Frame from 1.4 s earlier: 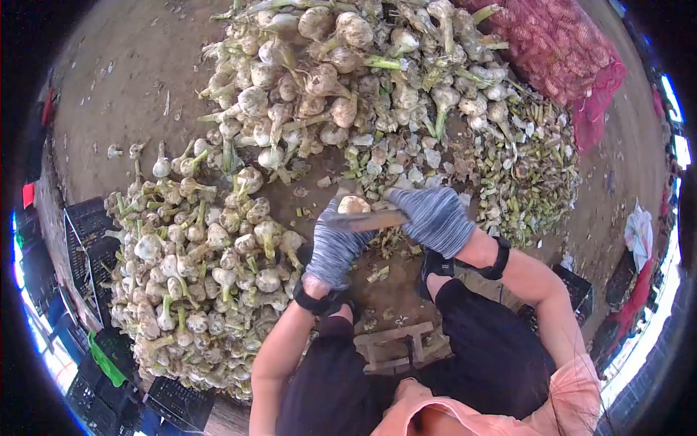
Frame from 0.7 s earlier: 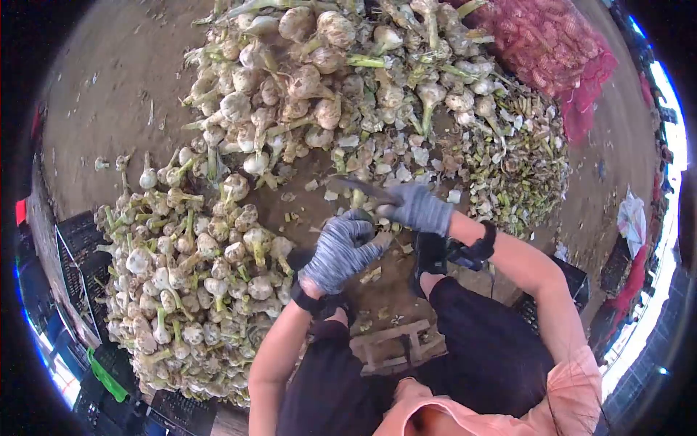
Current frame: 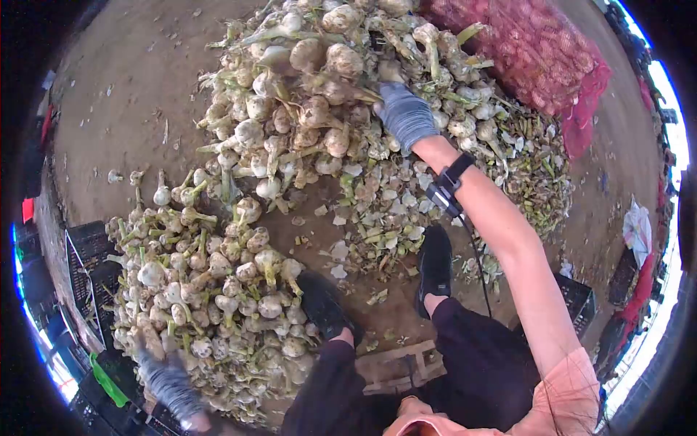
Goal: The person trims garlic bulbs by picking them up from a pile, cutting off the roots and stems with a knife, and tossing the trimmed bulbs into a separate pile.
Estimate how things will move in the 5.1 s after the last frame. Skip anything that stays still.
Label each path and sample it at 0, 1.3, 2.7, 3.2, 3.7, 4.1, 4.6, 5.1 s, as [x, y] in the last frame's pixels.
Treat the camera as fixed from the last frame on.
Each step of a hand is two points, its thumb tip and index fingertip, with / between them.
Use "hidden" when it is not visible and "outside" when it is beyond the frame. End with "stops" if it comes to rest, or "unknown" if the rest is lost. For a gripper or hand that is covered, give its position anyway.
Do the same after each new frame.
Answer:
knife: [365, 96] [377, 246] hidden [407, 112] [386, 210] [359, 253] [409, 217] [387, 233]
garlic bulb: [337, 89] [366, 237] [323, 276] [174, 334] hidden hidden hidden hidden
garlic bulb: [344, 60] [344, 60] [344, 60] [376, 138] [351, 231] [357, 239] [371, 267] [374, 263]
left hand: [171, 341]/[141, 330] [374, 251]/[376, 237] [355, 285]/[342, 285] [193, 333]/[165, 316] [363, 243]/[345, 212] [378, 259]/[364, 237] [389, 275]/[382, 255] [392, 283]/[384, 255]
right hand: [379, 106]/[381, 89] [402, 236]/[393, 223] [418, 223]/[420, 217] [398, 150]/[403, 145] [394, 232]/[393, 220] [400, 240]/[392, 225] [436, 226]/[431, 213] [402, 238]/[399, 230]

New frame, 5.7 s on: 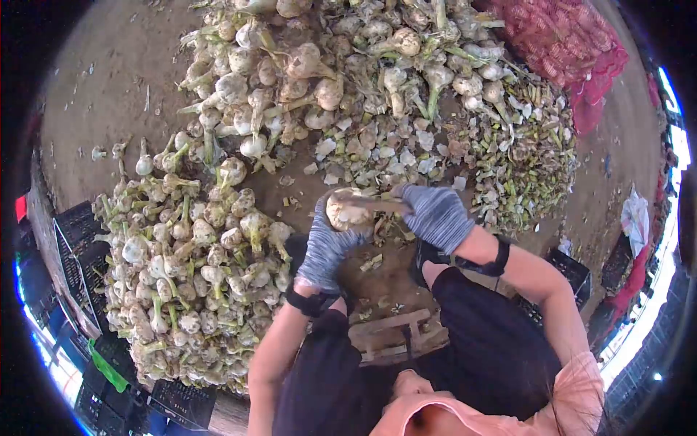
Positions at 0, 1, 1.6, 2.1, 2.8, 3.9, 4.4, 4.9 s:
knife: [372, 204] [392, 85] [389, 179] [359, 220] [389, 188] [374, 182] [387, 189] [360, 178]
garlic bulb: [348, 210] [121, 349] hidden hidden hidden hidden hidden hidden
garlic bulb: [394, 80] [394, 80] [350, 191] [353, 203] [359, 223] hidden hidden hidden
garlic bulb: hidden hidden hidden hidden hidden [348, 197] [352, 218] [360, 219]
left hand: [370, 225]/[338, 189] [136, 349]/[105, 345] [372, 201]/[347, 171] [371, 218]/[360, 193] [387, 238]/[375, 225] [372, 209]/[354, 183] [379, 231]/[356, 205] [391, 232]/[376, 229]
right hand: [400, 210]/[400, 195] [392, 107]/[416, 96] [401, 195]/[401, 174] [400, 206]/[391, 187] [405, 200]/[404, 193] [387, 190]/[391, 184] [421, 187]/[414, 174] [380, 205]/[381, 195]

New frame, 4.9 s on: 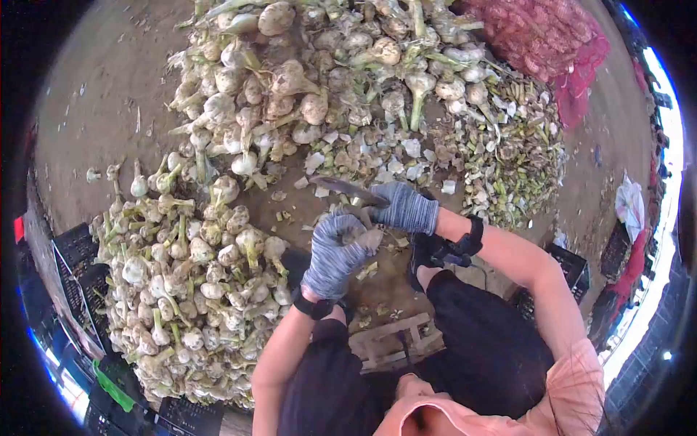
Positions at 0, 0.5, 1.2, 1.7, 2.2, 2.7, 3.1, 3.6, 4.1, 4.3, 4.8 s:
knife: [348, 190] [385, 111] [375, 178] [360, 205] [340, 230] [376, 207] [355, 230] [382, 186] [399, 184] [411, 120] [419, 125]
garlic bulb: [351, 230] [161, 334] hidden hidden hidden hidden hidden hidden hidden hidden hidden
garlic bulb: [393, 104] [393, 104] [344, 200] [325, 213] [336, 217] [345, 222] [344, 218] [339, 227] [310, 226] [166, 307] hidden
garlic bulb: [420, 84] [420, 84] [420, 84] [420, 84] [420, 84] [420, 84] [420, 84] [420, 84] [420, 84] [420, 84] [397, 113]
left hand: [381, 241]/[367, 239] [172, 330]/[166, 331] [372, 217]/[345, 173] [343, 224]/[330, 199] [355, 231]/[341, 212] [367, 231]/[344, 209] [366, 236]/[352, 209] [352, 222]/[345, 206] [285, 214]/[301, 211] [171, 305]/[160, 290] [310, 253]/[286, 211]
right hand: [369, 214]/[371, 204] [403, 129]/[410, 115] [371, 212]/[372, 182] [369, 216]/[370, 190] [375, 216]/[363, 199] [402, 209]/[400, 192] [394, 220]/[382, 199] [398, 207]/[400, 197] [407, 203]/[412, 195] [421, 137]/[426, 127] [410, 160]/[416, 142]

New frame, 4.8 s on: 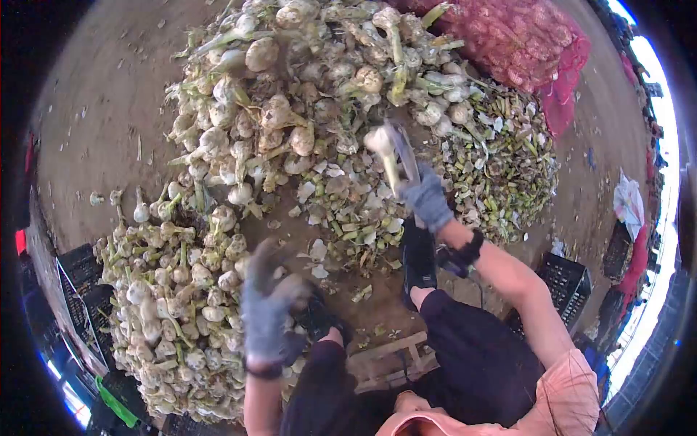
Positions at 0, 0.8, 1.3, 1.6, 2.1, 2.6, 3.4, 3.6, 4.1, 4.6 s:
knife: [403, 150] [325, 249] [385, 212] [350, 218] [423, 129] [411, 137] [341, 255] [341, 262] [377, 210] [421, 138]
garlic bulb: [380, 141] [327, 234] [346, 250] [346, 257] [186, 343] [210, 336] stops
garlic bulb: hidden [412, 138] [412, 138] [412, 138] [420, 137] [403, 161] [327, 240] [328, 246] [335, 269] [167, 337]
left hand: [297, 279]/[276, 241] [348, 252]/[334, 232] [370, 270]/[346, 236] [374, 275]/[362, 263] [205, 341]/[193, 332] [324, 279]/[307, 237] [354, 256]/[332, 225] [348, 260]/[335, 231] [356, 278]/[344, 251] [182, 350]/[163, 331]
right hand: [395, 186]/[401, 167] [365, 234]/[359, 223] [404, 212]/[404, 203] [367, 226]/[366, 212] [420, 150]/[432, 139] [400, 169]/[416, 145] [372, 250]/[362, 227] [375, 247]/[362, 228] [402, 212]/[397, 199] [433, 158]/[441, 140]

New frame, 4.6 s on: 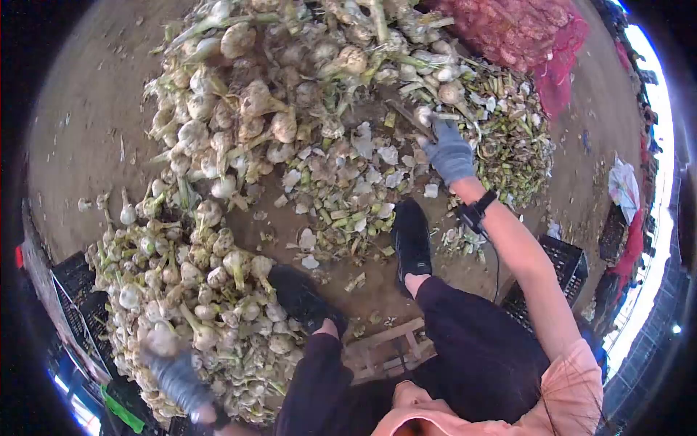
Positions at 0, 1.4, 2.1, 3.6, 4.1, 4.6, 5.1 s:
knife: [411, 119] [346, 250] [338, 207] [318, 234] [375, 182] [321, 196] [302, 145]
garlic bulb: [161, 340] hidden hidden [217, 354] stops
garlic bulb: [425, 116] [344, 233] [344, 253] hidden hidden hidden hidden
garlic bulb: hidden hidden hidden [299, 219] [320, 243] [316, 257] [168, 342]
left hand: [178, 352]/[157, 334] [362, 254]/[350, 229] [363, 271]/[352, 266] [324, 230]/[297, 199] [348, 254]/[319, 216] [301, 234]/[315, 256] [175, 336]/[168, 326]
right hand: [424, 140]/[432, 121] [376, 229]/[368, 215] [358, 220]/[353, 212] [355, 218]/[343, 201] [402, 182]/[393, 164] [339, 217]/[345, 210] [301, 134]/[308, 103]

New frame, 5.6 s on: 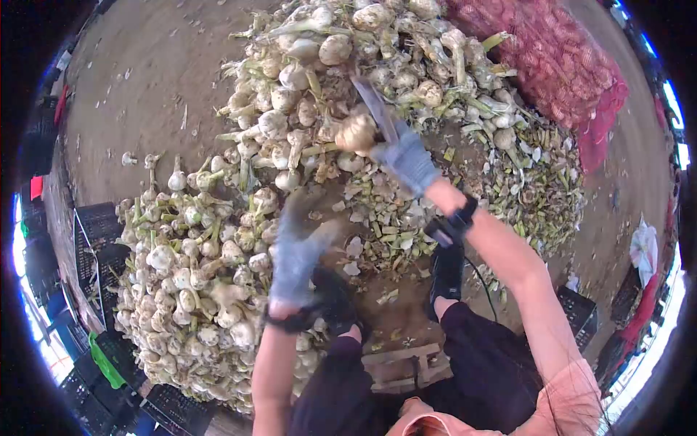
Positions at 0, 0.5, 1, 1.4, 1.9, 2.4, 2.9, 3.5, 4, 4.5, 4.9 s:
knife: [374, 107] [365, 236] [396, 245] [452, 202] [412, 224] [388, 228] [339, 151] [387, 187] [370, 258] [443, 210] [388, 211]
garlic bulb: [355, 133] [361, 216] [383, 240] [389, 260] [388, 251] [377, 254] [156, 358] hidden hidden hidden hidden
garlic bulb: [363, 140] [363, 140] [363, 140] [363, 140] [363, 140] [363, 140] [359, 137] [370, 230] [370, 239] [375, 256] [382, 252]
left hand: [338, 223]/[309, 190] [383, 243]/[364, 210] [403, 250]/[393, 231] [409, 288]/[385, 240] [413, 270]/[403, 261] [402, 271]/[395, 259] [161, 363]/[135, 348] [389, 251]/[363, 204] [388, 257]/[363, 226] [399, 279]/[376, 238] [405, 275]/[395, 262]
right hand: [370, 152]/[377, 121] [407, 233]/[398, 206] [421, 235]/[415, 222] [468, 213]/[464, 197] [427, 234]/[429, 229] [406, 236]/[405, 230] [367, 158]/[358, 128] [388, 227]/[393, 221] [407, 246]/[400, 232] [462, 212]/[459, 200] [407, 231]/[413, 226]

